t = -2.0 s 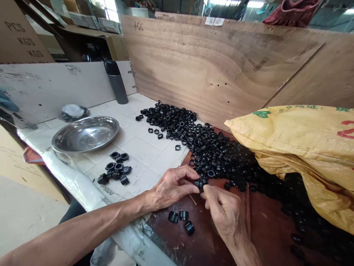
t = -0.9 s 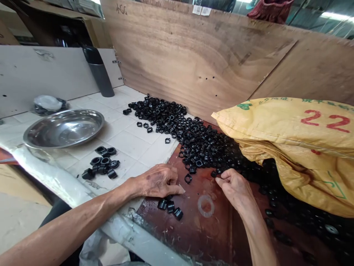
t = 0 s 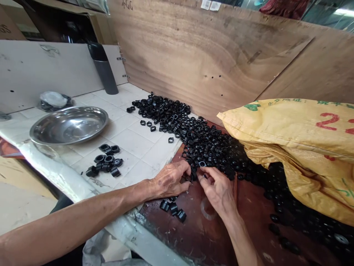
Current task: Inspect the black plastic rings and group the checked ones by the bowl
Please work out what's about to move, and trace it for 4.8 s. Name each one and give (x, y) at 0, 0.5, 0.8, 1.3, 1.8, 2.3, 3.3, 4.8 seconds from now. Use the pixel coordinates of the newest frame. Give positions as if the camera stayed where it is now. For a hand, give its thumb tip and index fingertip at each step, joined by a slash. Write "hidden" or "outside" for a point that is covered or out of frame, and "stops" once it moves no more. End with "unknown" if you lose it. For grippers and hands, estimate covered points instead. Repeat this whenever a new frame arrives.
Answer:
black plastic ring: hidden hidden hidden hidden hidden hidden (194, 184) (198, 172)
left hand: (187, 182)/(190, 175) (189, 179)/(192, 167) (192, 179)/(195, 170) (193, 180)/(196, 170) (192, 177)/(194, 168) (188, 178)/(194, 171) (194, 178)/(191, 182) (197, 176)/(200, 169)
right hand: (201, 176)/(198, 171) (195, 174)/(195, 172) (195, 173)/(195, 171) (198, 174)/(196, 169) (198, 175)/(200, 195) (193, 175)/(199, 192) (215, 176)/(213, 174) (201, 175)/(198, 170)

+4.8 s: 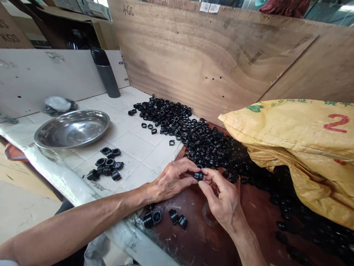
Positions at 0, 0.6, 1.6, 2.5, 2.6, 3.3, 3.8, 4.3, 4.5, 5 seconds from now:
black plastic ring: (199, 176) (198, 176) (197, 177) (196, 178) (197, 177) (198, 175) (200, 180) (195, 170) (196, 173) (186, 208)
left hand: (198, 180)/(201, 172) (197, 180)/(200, 173) (197, 183)/(201, 176) (199, 184)/(200, 176) (199, 184)/(200, 177) (201, 181)/(200, 173) (201, 187)/(203, 177) (198, 176)/(197, 169) (199, 178)/(198, 172) (195, 187)/(182, 188)
right hand: (202, 179)/(199, 173) (201, 178)/(199, 177) (202, 180)/(201, 177) (201, 181)/(199, 182) (202, 181)/(199, 186) (202, 176)/(202, 174) (209, 175)/(204, 188) (201, 180)/(203, 191) (200, 180)/(204, 191) (217, 176)/(220, 182)

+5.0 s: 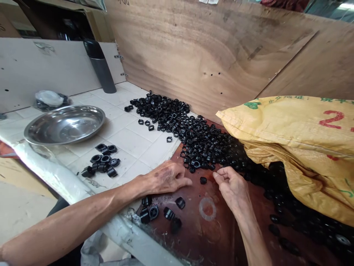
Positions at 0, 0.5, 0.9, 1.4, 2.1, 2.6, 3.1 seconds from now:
black plastic ring: (203, 180) (192, 179) hidden hidden (192, 171) (194, 172) (194, 174)
left hand: (192, 183)/(178, 184) (188, 178)/(188, 170) (180, 169)/(186, 163) (182, 174)/(185, 173) (193, 178)/(194, 167) (193, 176)/(197, 170) (192, 177)/(197, 171)
right hand: (213, 172)/(217, 178) (200, 181)/(197, 178) (190, 183)/(189, 183) (195, 175)/(194, 176) (196, 172)/(198, 170) (199, 172)/(200, 165) (201, 171)/(198, 186)

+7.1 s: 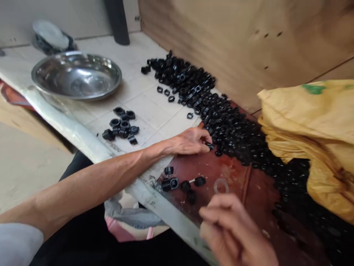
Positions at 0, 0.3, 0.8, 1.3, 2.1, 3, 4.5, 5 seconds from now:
black plastic ring: (210, 146) (221, 148) (224, 152) (224, 155) (227, 157) (225, 157) (205, 167) (202, 176)
left hand: (209, 150)/(211, 145) (224, 154)/(222, 147) (229, 158)/(222, 149) (226, 160)/(225, 155) (227, 162)/(225, 157) (224, 161)/(226, 156) (207, 171)/(208, 167) (209, 153)/(216, 150)

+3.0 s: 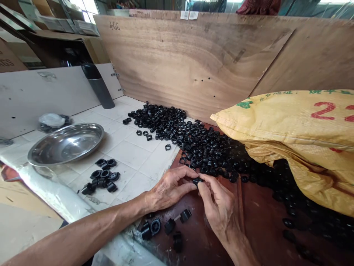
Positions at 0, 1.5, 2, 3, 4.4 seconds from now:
black plastic ring: (196, 181) (185, 197) (184, 209) stops
left hand: (197, 186)/(200, 179) (186, 201)/(188, 196) (191, 179)/(197, 174) (197, 183)/(197, 173) (197, 183)/(196, 176)
right hand: (202, 182)/(197, 174) (190, 190)/(192, 199) (201, 183)/(199, 179) (199, 181)/(200, 177) (196, 184)/(195, 181)

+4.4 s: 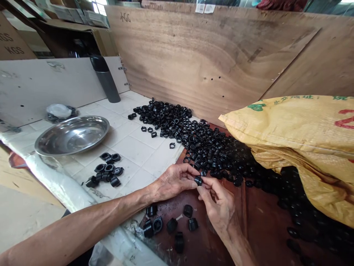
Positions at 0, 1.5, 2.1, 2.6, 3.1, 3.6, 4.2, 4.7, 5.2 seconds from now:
black plastic ring: (199, 180) (194, 190) (192, 211) stops
black plastic ring: hidden hidden (203, 177) (198, 178) (194, 173) (201, 176) (202, 180) (201, 181) (202, 185)
black plastic ring: hidden hidden (216, 176) (205, 181) (208, 178) (210, 179) hidden hidden hidden
left hand: (202, 185)/(200, 177) (192, 194)/(197, 190) (198, 178)/(202, 175) (193, 177)/(199, 173) (197, 179)/(200, 171) (204, 183)/(204, 172) (205, 186)/(208, 176) (202, 186)/(209, 176) (203, 189)/(211, 178)
right hand: (201, 185)/(199, 182) (196, 186)/(196, 196) (214, 177)/(212, 173) (203, 183)/(200, 175) (208, 180)/(205, 174) (208, 181)/(208, 175) (207, 183)/(206, 176) (207, 184)/(203, 181) (207, 183)/(207, 174)

